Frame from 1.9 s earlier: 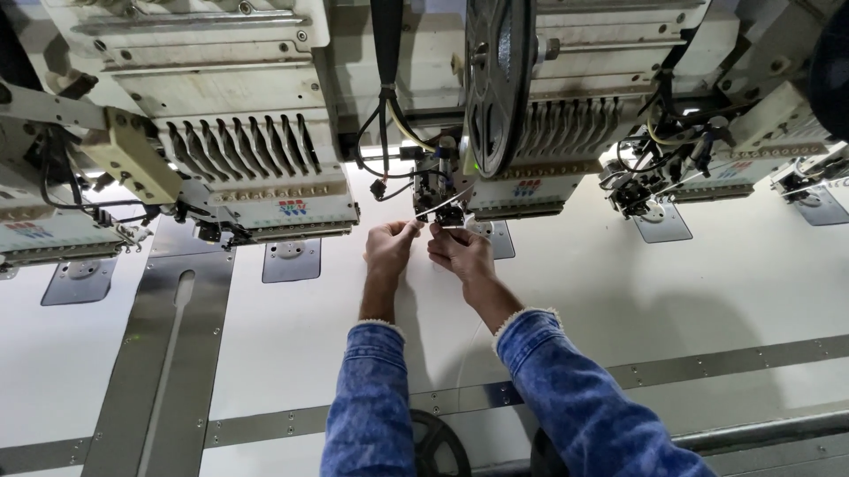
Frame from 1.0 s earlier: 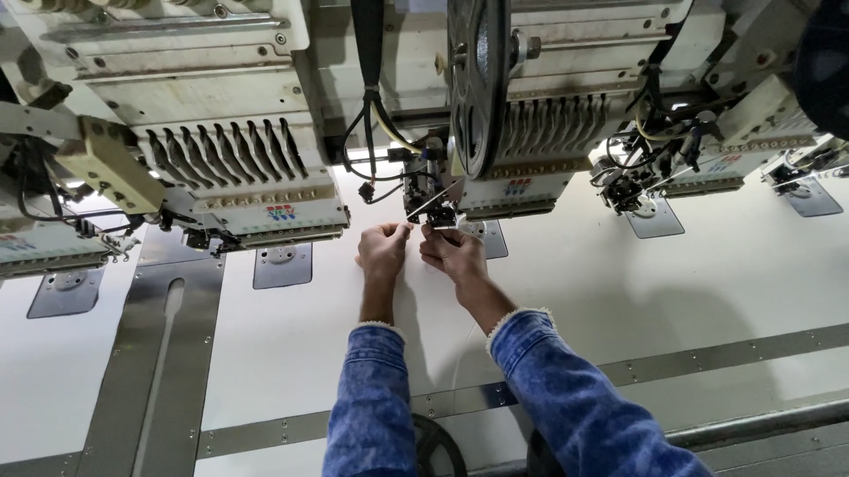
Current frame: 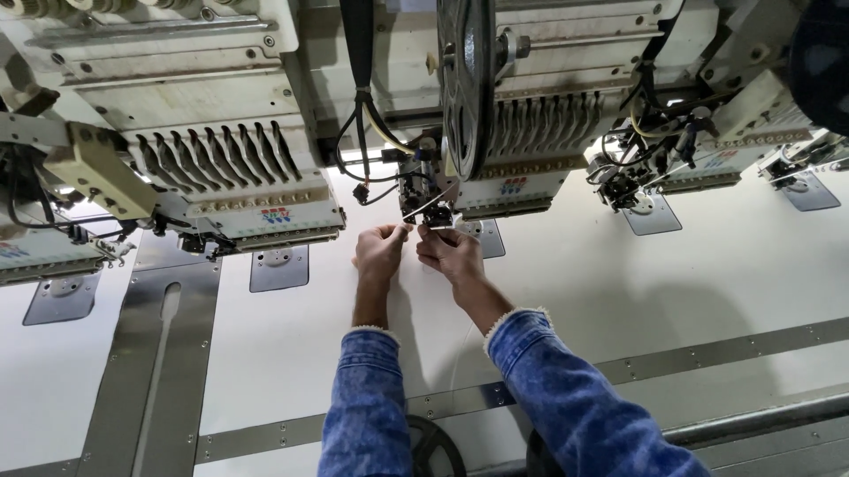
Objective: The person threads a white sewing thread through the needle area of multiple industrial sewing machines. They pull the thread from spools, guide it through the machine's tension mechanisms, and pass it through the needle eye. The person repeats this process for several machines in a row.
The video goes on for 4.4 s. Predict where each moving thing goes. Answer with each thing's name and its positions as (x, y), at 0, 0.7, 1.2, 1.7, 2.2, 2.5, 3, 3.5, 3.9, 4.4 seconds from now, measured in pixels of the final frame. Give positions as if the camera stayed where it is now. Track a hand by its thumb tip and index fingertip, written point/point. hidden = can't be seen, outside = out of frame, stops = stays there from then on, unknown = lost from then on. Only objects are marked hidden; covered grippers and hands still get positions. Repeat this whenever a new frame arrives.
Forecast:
right hand: (415, 228)/(422, 234) (417, 228)/(423, 233) (433, 232)/(424, 235) (435, 230)/(423, 236) (437, 234)/(422, 237) (433, 232)/(420, 237) (417, 226)/(421, 232) stops

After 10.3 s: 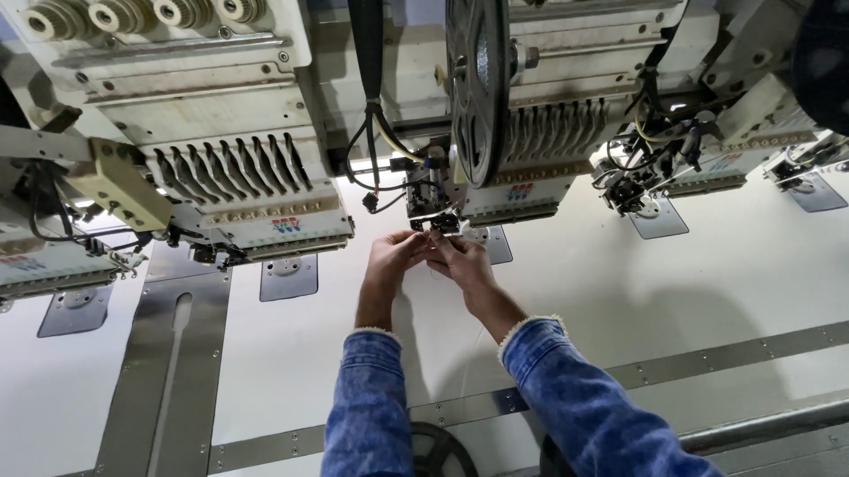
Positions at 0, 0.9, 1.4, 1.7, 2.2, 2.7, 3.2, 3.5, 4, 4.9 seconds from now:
left hand: (429, 234)/(430, 233) (428, 231)/(426, 231) (425, 229)/(426, 228) (429, 231)/(428, 231) (430, 233)/(431, 232) (429, 231)/(427, 230) (424, 231)/(424, 231) (425, 232)/(424, 231) (433, 228)/(430, 230) (419, 235)/(412, 229)
right hand: (432, 230)/(429, 240) (427, 232)/(429, 240) (427, 235)/(429, 240) (427, 235)/(428, 240) (429, 235)/(428, 240) (427, 234)/(428, 239) (428, 234)/(429, 238) (429, 233)/(427, 238) (438, 241)/(447, 237) (438, 250)/(439, 246)

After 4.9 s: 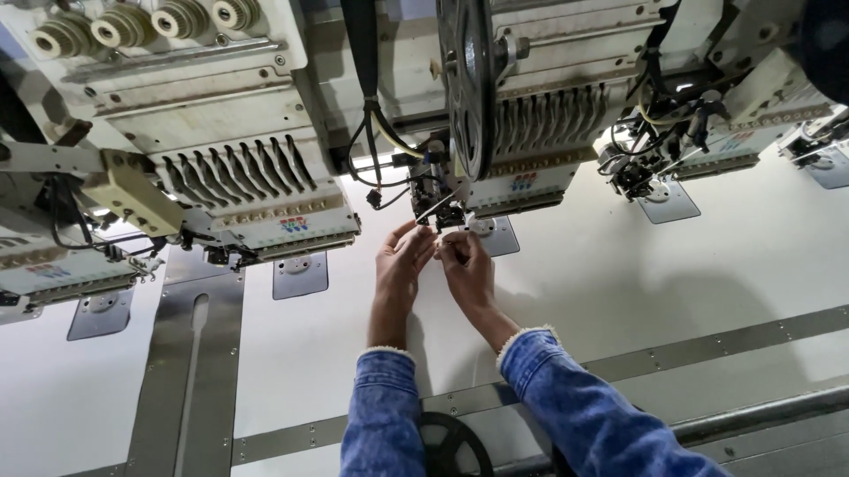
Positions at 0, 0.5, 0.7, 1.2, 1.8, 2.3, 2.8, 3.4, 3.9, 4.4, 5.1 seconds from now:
right hand: (443, 242)/(444, 239) (442, 241)/(438, 240) (444, 230)/(438, 238) (443, 228)/(436, 236) (436, 224)/(435, 233) (438, 226)/(436, 235) (434, 227)/(433, 235) (434, 228)/(434, 233) (442, 236)/(456, 220) (445, 244)/(453, 219) (440, 256)/(454, 223)

